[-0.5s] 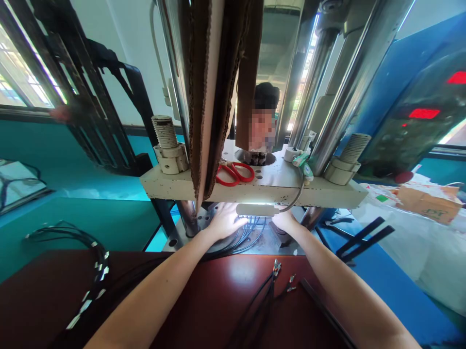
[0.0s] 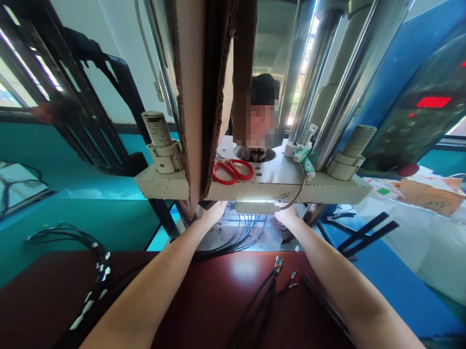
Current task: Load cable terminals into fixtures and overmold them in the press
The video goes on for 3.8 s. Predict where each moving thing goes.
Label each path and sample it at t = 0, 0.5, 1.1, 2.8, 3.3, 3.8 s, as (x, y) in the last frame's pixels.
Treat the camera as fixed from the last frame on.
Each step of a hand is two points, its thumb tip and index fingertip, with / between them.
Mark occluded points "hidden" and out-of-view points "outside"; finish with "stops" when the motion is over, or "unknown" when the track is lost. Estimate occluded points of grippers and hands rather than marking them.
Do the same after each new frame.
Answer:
left hand: (227, 201)/(228, 205) (236, 203)/(234, 202) (271, 225)/(268, 210) unknown
right hand: (276, 207)/(274, 209) (278, 214)/(270, 205) (270, 217)/(264, 207) (269, 204)/(264, 205) (270, 210)/(263, 210) (265, 208)/(260, 209)

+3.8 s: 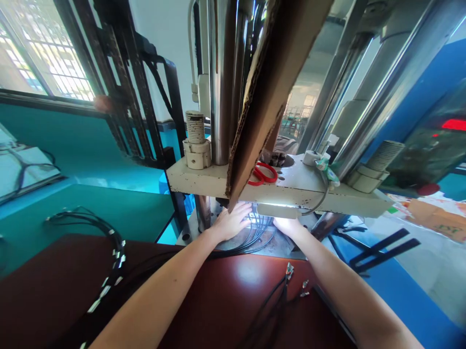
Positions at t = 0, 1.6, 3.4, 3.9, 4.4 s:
right hand: (276, 213)/(270, 214) (284, 213)/(283, 214) (286, 214)/(283, 215) (286, 214)/(281, 212) (289, 217)/(279, 208)

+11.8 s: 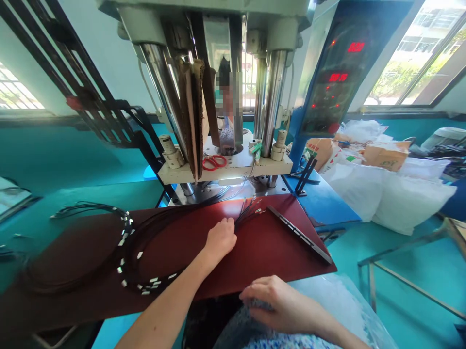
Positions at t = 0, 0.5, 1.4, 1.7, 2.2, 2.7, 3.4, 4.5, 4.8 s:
black cable bundle with metal terminals: (234, 225) (235, 240) (242, 251) (248, 268) (248, 239) (250, 245) (257, 251) (253, 246) (238, 239)
long metal fixture bar: (299, 234) (299, 234) (299, 234) (299, 234) (295, 230) (278, 234) (264, 228) (259, 230) (263, 232)
left hand: (228, 233)/(231, 228) (237, 252)/(234, 258) (253, 254)/(247, 261) (263, 241)/(263, 256) (261, 243)/(256, 245) (262, 247)/(255, 252) (264, 258)/(265, 266) (263, 254)/(263, 258) (248, 236)/(247, 235)
right hand: (255, 314)/(240, 305) (250, 221)/(245, 223) (267, 221)/(254, 203) (244, 235)/(232, 226) (307, 244)/(299, 229) (282, 253)/(283, 249) (267, 238)/(265, 245) (263, 242)/(258, 231) (267, 239)/(263, 230)

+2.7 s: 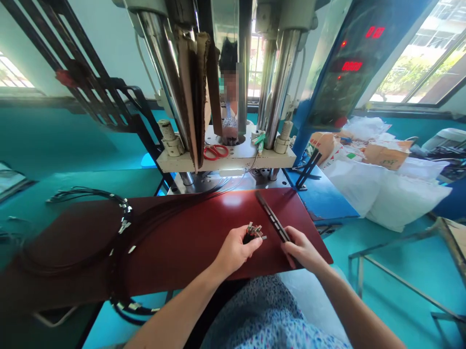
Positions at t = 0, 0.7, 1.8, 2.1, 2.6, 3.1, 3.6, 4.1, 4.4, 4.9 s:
black cable bundle with metal terminals: (250, 236) (256, 242) (252, 236) (238, 229) (247, 235) (232, 225) (242, 231) (227, 239) (224, 241) (231, 242)
long metal fixture bar: (277, 226) (264, 220) (258, 221) (263, 223) (260, 223) (260, 224) (256, 224) (255, 225) (256, 226) (251, 229)
left hand: (262, 238)/(255, 243) (263, 249)/(264, 256) (262, 244)/(262, 249) (248, 227)/(247, 226) (259, 239)/(253, 245) (245, 224)/(240, 228) (254, 230)/(254, 236) (238, 221)/(242, 224) (232, 220)/(238, 228) (246, 228)/(241, 236)
right hand: (281, 244)/(282, 240) (267, 229)/(264, 237) (263, 233)/(257, 223) (267, 231)/(263, 222) (265, 233)/(260, 223) (264, 232)/(259, 223) (262, 235)/(256, 224) (261, 235)/(255, 226) (261, 236)/(256, 226) (258, 238)/(251, 229)

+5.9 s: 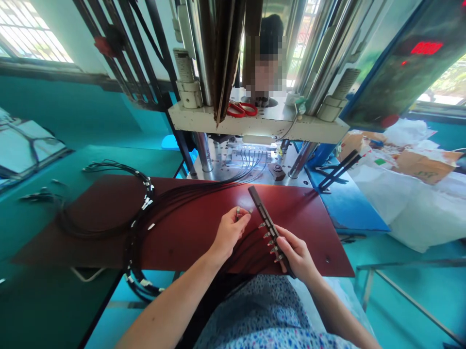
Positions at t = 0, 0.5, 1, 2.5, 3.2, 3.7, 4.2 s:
black cable bundle with metal terminals: (240, 246) (243, 248) (242, 248) (253, 244) (258, 230) stops
long metal fixture bar: (269, 227) (268, 228) (267, 228) (279, 218) stops
left hand: (252, 214)/(247, 218) (260, 218)/(254, 224) (248, 209)/(249, 220) (238, 187)/(239, 188) (245, 182)/(240, 182) (243, 182)/(241, 182) (251, 183)/(248, 184)
right hand: (278, 238)/(270, 226) (278, 238)/(269, 226) (275, 237)/(268, 226) (283, 229)/(281, 222) (272, 148)/(272, 151) unknown

